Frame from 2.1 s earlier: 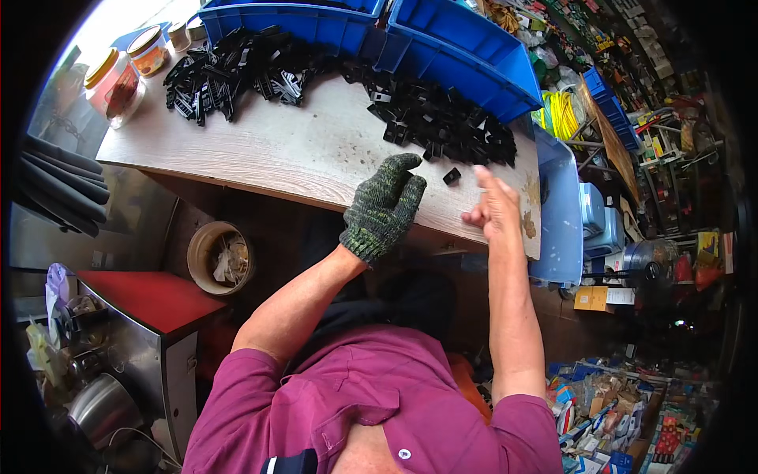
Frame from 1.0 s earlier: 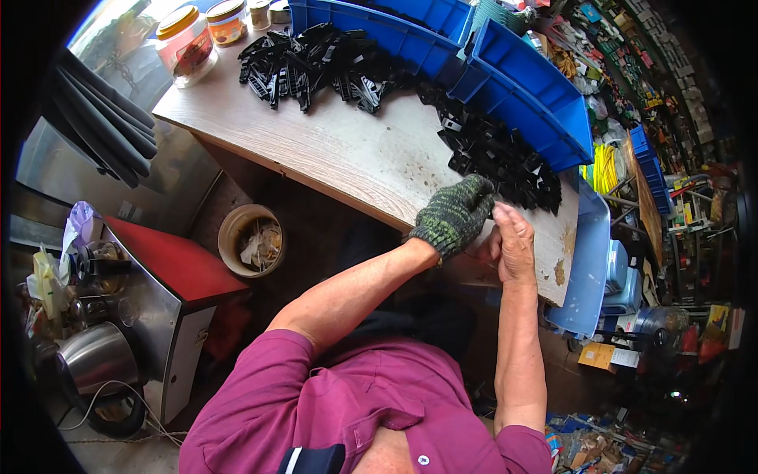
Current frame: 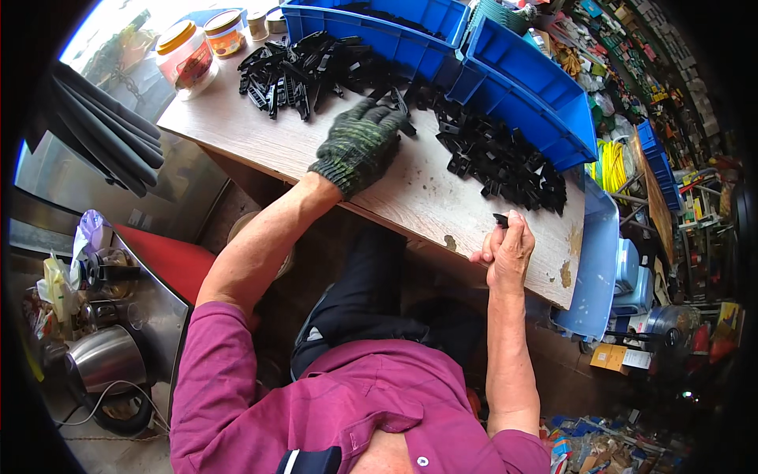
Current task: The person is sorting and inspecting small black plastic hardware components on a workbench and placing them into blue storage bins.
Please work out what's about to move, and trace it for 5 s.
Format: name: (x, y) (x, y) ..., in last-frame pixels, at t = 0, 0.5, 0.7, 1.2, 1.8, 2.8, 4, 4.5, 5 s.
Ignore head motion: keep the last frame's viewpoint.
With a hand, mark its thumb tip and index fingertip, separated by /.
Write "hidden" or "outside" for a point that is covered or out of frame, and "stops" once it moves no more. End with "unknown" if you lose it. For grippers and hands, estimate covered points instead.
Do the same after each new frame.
small black plastic clip: (501, 219) (507, 219) (510, 219) (507, 222) (503, 231) (507, 226) (516, 232) (518, 229) (600, 270)
long black plastic piece: hidden (441, 179) (469, 203) (498, 223) hidden (488, 231) (501, 223) (499, 221) (596, 260)
left hand: (395, 141)/(403, 121) (437, 189)/(434, 175) (465, 208)/(467, 195) (491, 224)/(487, 214) (497, 222)/(493, 198) (472, 224)/(472, 218) (493, 222)/(494, 214) (468, 177)/(464, 167) (457, 162)/(454, 159)
right hand: (515, 209)/(503, 226) (519, 210)/(504, 225) (524, 211)/(503, 223) (521, 214)/(502, 218) (514, 221)/(507, 243) (519, 220)/(504, 229) (501, 233)/(503, 216) (521, 226)/(520, 220) (584, 236)/(578, 241)

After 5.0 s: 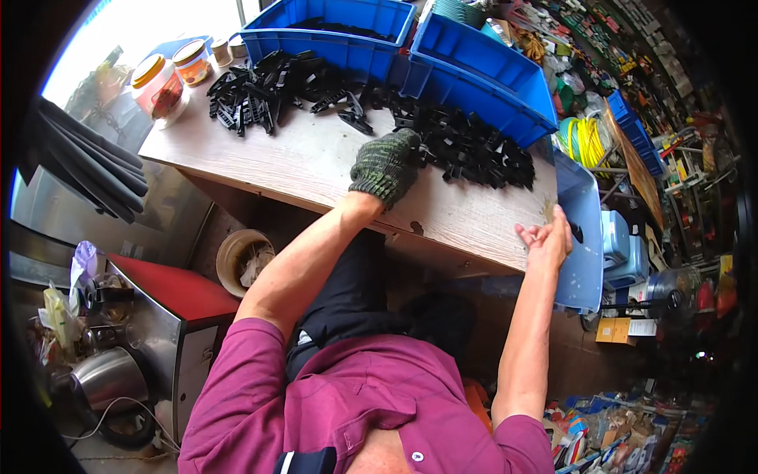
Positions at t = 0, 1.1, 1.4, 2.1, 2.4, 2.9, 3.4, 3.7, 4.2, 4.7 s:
small black plastic clip: hidden (441, 187) (447, 190) (461, 197) (466, 196) (462, 201) (480, 202) (538, 205) hidden hidden
long black plastic piece: (355, 122) (355, 122) (355, 122) (373, 136) (419, 176) (451, 202) (465, 200) (527, 199) hidden hidden
left hand: (416, 153)/(413, 150) (437, 192)/(436, 173) (445, 181)/(443, 192) (361, 144)/(361, 136) (410, 184)/(410, 173) (441, 197)/(443, 185) (417, 155)/(416, 149) (417, 158)/(420, 150) (460, 188)/(455, 163) (436, 190)/(439, 157)
right hand: (557, 206)/(552, 212) (448, 194)/(443, 188) (446, 194)/(442, 191) (475, 187)/(462, 198) (478, 189)/(465, 199) (475, 193)/(464, 206) (495, 195)/(481, 210) (550, 199)/(537, 216) (470, 187)/(463, 192) (487, 191)/(472, 210)

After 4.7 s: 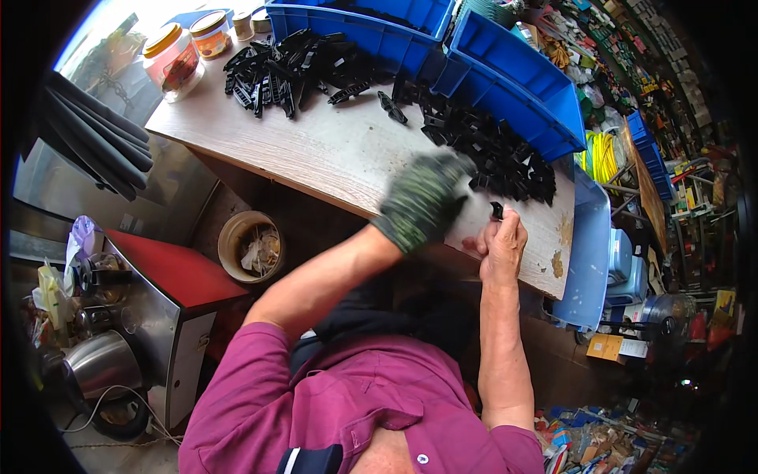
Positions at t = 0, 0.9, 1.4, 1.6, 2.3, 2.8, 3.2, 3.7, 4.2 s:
small black plastic clip: (496, 211) (501, 213) (496, 216) (495, 216) (500, 219) (504, 221) (518, 217) hidden hidden
long black plastic piece: (348, 91) (416, 144) (488, 220) (488, 218) (492, 217) (495, 215) (508, 213) hidden hidden
left hand: (462, 197)/(470, 164) (408, 148)/(406, 144) (472, 214)/(473, 207) (472, 208)/(473, 200) (496, 226)/(492, 207) (486, 218)/(489, 209) (466, 207)/(470, 188) (446, 203)/(450, 190) (453, 196)/(458, 178)
right hand: (512, 204)/(495, 221) (516, 209)/(499, 224) (512, 212)/(496, 215) (510, 211)/(495, 218) (509, 217)/(500, 229) (492, 224)/(496, 209) (525, 219)/(523, 217) (503, 189)/(500, 198) (489, 187)/(485, 196)

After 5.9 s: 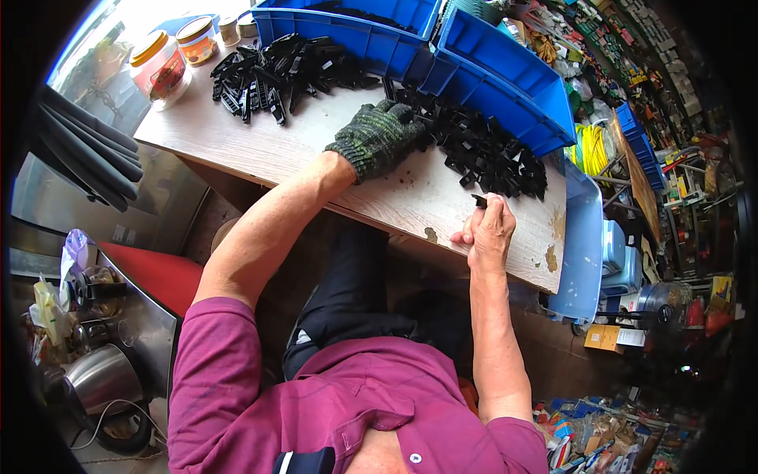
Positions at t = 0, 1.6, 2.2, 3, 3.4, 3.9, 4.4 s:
small black plastic clip: (480, 200) (484, 208) (499, 213) hidden hidden hidden hidden
long black plastic piece: (423, 139) (475, 210) (485, 211) hidden hidden hidden hidden
small black plastic clip: hidden hidden hidden hidden (452, 189) (464, 200) (466, 198)
long black plastic piece: (388, 89) (388, 89) (388, 89) (388, 89) (388, 89) (388, 89) (399, 112)
left hand: (409, 143)/(426, 128) (470, 204)/(470, 192) (463, 190)/(466, 178) (450, 169)/(449, 143) (455, 173)/(448, 143) (419, 129)/(432, 112) (378, 121)/(387, 113)
right hand: (493, 193)/(482, 206) (501, 200)/(489, 215) (516, 207)/(503, 218) (474, 188)/(471, 187) (454, 186)/(448, 184) (472, 186)/(466, 203) (478, 188)/(471, 206)

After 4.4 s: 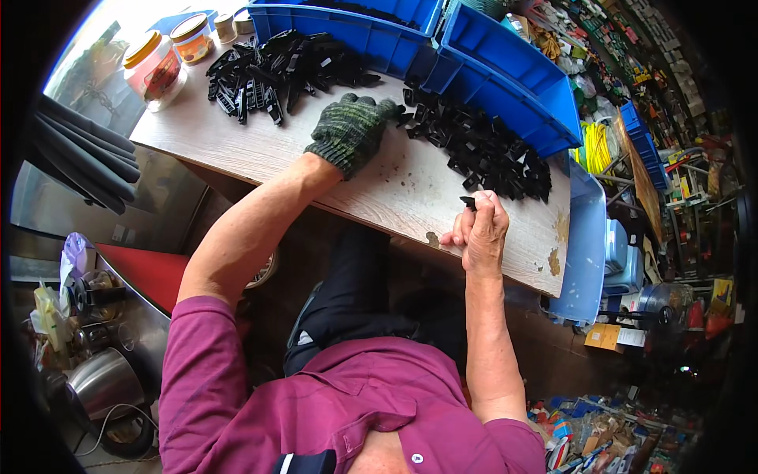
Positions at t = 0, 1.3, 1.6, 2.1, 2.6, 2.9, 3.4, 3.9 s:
small black plastic clip: (468, 201) (476, 199) (480, 201) (478, 206) (480, 208) (482, 209) (575, 232) hidden
long black plastic piece: (399, 111) (429, 169) (466, 205) (468, 209) (468, 209) (467, 210) (565, 228) hidden
left hand: (377, 120)/(387, 111) (416, 176)/(412, 166) (447, 204)/(449, 191) (459, 203)/(460, 190) (464, 218)/(468, 188) (447, 195)/(454, 171) (417, 139)/(419, 133) (421, 160)/(425, 150)
right hand: (481, 191)/(473, 209) (487, 191)/(472, 201) (498, 192)/(477, 196) (495, 197)/(481, 206) (492, 202)/(484, 216) (497, 199)/(488, 216) (591, 227)/(576, 228) (522, 197)/(515, 201)

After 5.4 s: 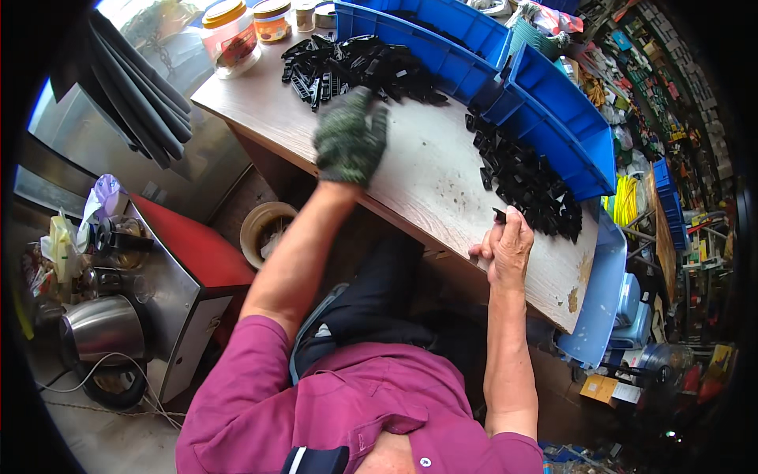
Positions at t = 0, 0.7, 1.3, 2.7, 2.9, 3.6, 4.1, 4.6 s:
small black plastic clip: (500, 216) (501, 217) (500, 217) (508, 226) (509, 228) (592, 276) hidden hidden
long black plastic piece: hidden hidden (421, 144) (504, 228) (505, 230) (580, 270) hidden hidden
left hand: (389, 113)/(375, 98) (382, 130)/(381, 115) (421, 150)/(418, 144) (497, 226)/(502, 211) (494, 227)/(496, 214) (474, 183)/(481, 175) (510, 226)/(507, 216) (488, 225)/(492, 200)
right hand: (512, 206)/(498, 221) (515, 207)/(501, 222) (515, 209)/(501, 225) (518, 217)/(510, 236) (521, 218)/(512, 238) (608, 270)/(596, 271) (517, 220)/(514, 215) (518, 224)/(506, 238)

